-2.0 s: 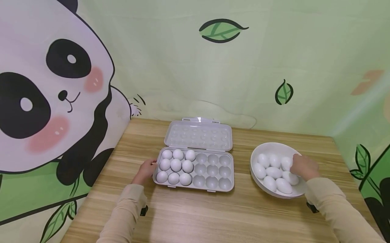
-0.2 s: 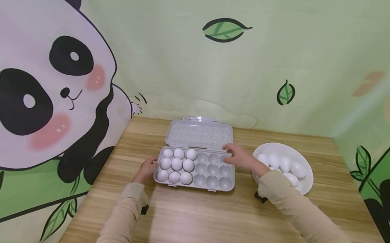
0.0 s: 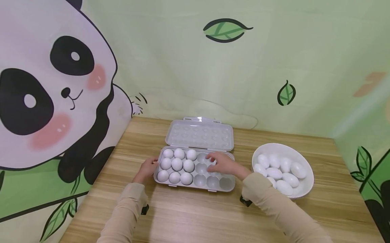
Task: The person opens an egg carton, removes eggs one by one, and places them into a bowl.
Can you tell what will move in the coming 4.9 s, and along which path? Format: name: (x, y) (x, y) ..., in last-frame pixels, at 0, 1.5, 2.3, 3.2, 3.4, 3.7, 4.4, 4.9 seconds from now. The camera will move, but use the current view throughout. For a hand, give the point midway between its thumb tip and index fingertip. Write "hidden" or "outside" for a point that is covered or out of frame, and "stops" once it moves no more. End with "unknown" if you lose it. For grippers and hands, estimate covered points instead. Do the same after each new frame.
white egg: (186, 178) (185, 177) (189, 169) (211, 150) (220, 147) (236, 145) (269, 153) (287, 161)
right hand: (204, 161) (183, 174) (186, 165) (208, 145) (216, 142) (230, 139) (260, 148) (274, 155)

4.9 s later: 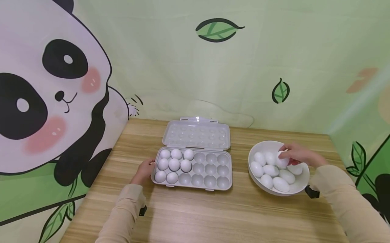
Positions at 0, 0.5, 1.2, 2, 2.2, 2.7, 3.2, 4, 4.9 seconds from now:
white egg: (283, 159) (288, 165) (291, 174) (294, 178) (294, 178) (294, 180) (294, 181) stops
right hand: (270, 153) (274, 161) (278, 169) (281, 173) (281, 173) (281, 174) (280, 175) (278, 175) (221, 154)

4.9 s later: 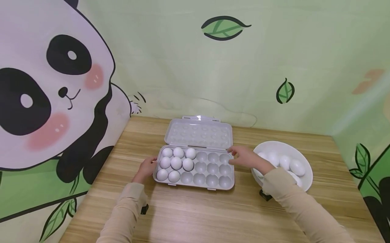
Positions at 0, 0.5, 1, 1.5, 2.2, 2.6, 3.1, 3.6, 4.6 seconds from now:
white egg: (188, 164) (188, 164) (188, 164) (187, 164) (194, 160) (200, 154) (210, 144) (242, 137) (283, 147)
right hand: (224, 154) (195, 158) (186, 161) (185, 161) (190, 157) (196, 152) (206, 142) (235, 134) (271, 145)

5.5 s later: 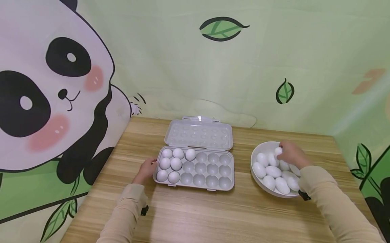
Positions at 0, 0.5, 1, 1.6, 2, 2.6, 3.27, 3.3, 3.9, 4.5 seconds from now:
white egg: (279, 153) (279, 159) (279, 161) (279, 162) (282, 165) stops
right hand: (270, 150) (270, 156) (270, 159) (271, 160) (267, 155) (228, 143) (194, 149) (193, 149) (187, 152) (187, 151)

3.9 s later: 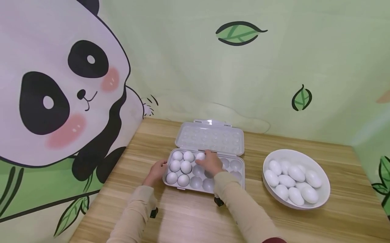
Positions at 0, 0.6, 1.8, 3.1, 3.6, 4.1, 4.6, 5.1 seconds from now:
white egg: (200, 158) (200, 158) (226, 132) (298, 148) (297, 153) (293, 156) stops
right hand: (197, 155) (198, 155) (222, 132) (287, 147) (287, 152) (284, 154) stops

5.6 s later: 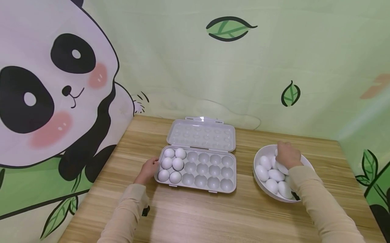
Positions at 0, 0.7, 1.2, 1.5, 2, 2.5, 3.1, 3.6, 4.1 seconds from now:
right hand: (270, 150) (262, 142) (219, 147) (193, 160) (175, 172) (171, 174) (173, 173) stops

